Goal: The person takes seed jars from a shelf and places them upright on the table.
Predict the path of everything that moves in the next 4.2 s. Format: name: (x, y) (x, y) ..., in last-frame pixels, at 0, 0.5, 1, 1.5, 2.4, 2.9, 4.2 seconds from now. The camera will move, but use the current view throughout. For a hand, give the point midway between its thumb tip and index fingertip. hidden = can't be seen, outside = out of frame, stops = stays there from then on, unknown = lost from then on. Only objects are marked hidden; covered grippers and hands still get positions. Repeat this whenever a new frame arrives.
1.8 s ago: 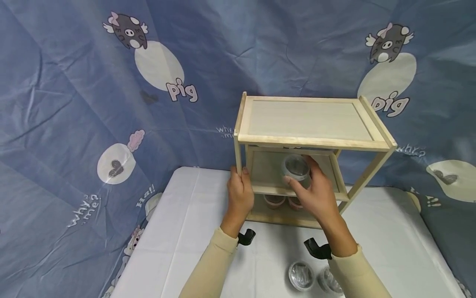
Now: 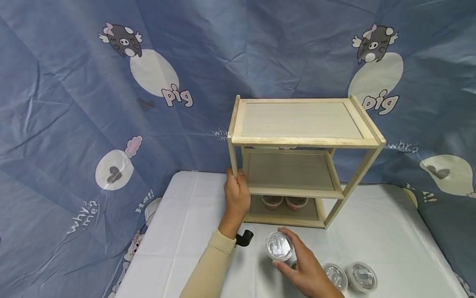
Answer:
clear-lidded jar of dark seeds: (280, 248) (272, 256) (269, 261) (269, 264) stops
right hand: (271, 245) (265, 253) (261, 258) (261, 262) (262, 263) stops

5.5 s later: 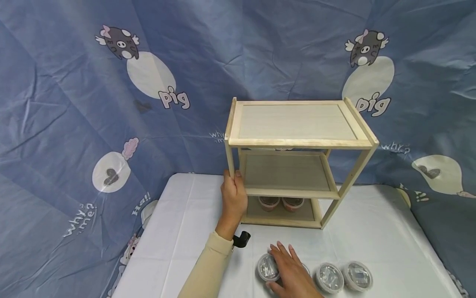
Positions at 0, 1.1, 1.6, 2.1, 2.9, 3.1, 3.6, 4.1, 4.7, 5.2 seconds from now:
right hand: (263, 268) (265, 267) (265, 267) (266, 267) (266, 267) (266, 268) (263, 267) (265, 264) (270, 259) (279, 249)

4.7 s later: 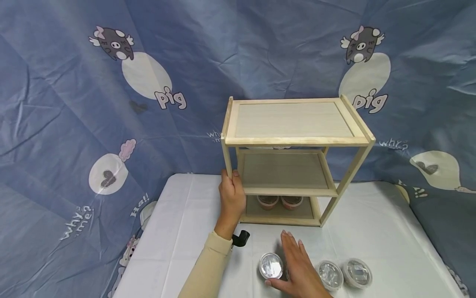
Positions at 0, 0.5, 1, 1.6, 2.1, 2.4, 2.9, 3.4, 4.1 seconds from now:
right hand: (269, 258) (278, 248) (285, 238) (291, 226) (290, 219) (289, 212) (287, 206) (289, 205) (289, 200)

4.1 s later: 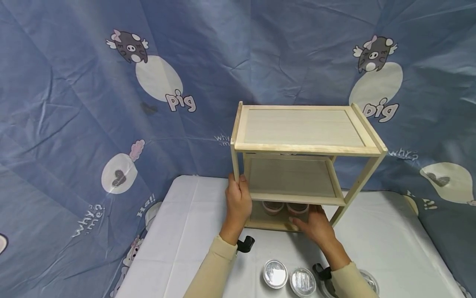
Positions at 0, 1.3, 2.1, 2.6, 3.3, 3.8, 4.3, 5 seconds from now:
clear-lidded jar of reddish-brown seeds: (297, 209) (296, 209) (296, 208) (299, 210) (298, 213) (296, 214) (293, 216) (288, 223)
right hand: (296, 206) (292, 204) (290, 200) (295, 204) (294, 209) (292, 213) (288, 213) (282, 223)

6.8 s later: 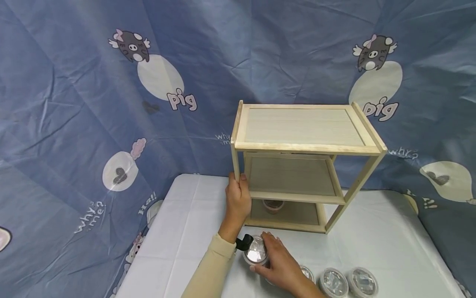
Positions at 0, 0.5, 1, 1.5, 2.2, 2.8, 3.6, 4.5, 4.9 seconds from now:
clear-lidded jar of reddish-brown seeds: (256, 251) (252, 257) (251, 262) (249, 264) stops
right hand: (251, 249) (248, 255) (247, 260) (246, 262) (245, 265) unknown

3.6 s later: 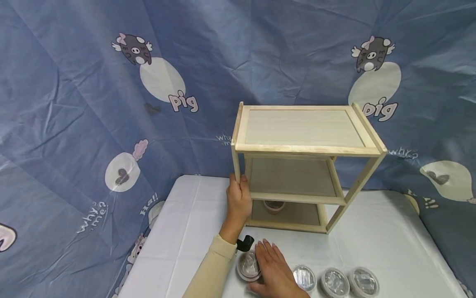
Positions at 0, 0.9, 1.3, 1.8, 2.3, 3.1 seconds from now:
right hand: (247, 265) (258, 244) (265, 233) (274, 221) (275, 211) (273, 206)

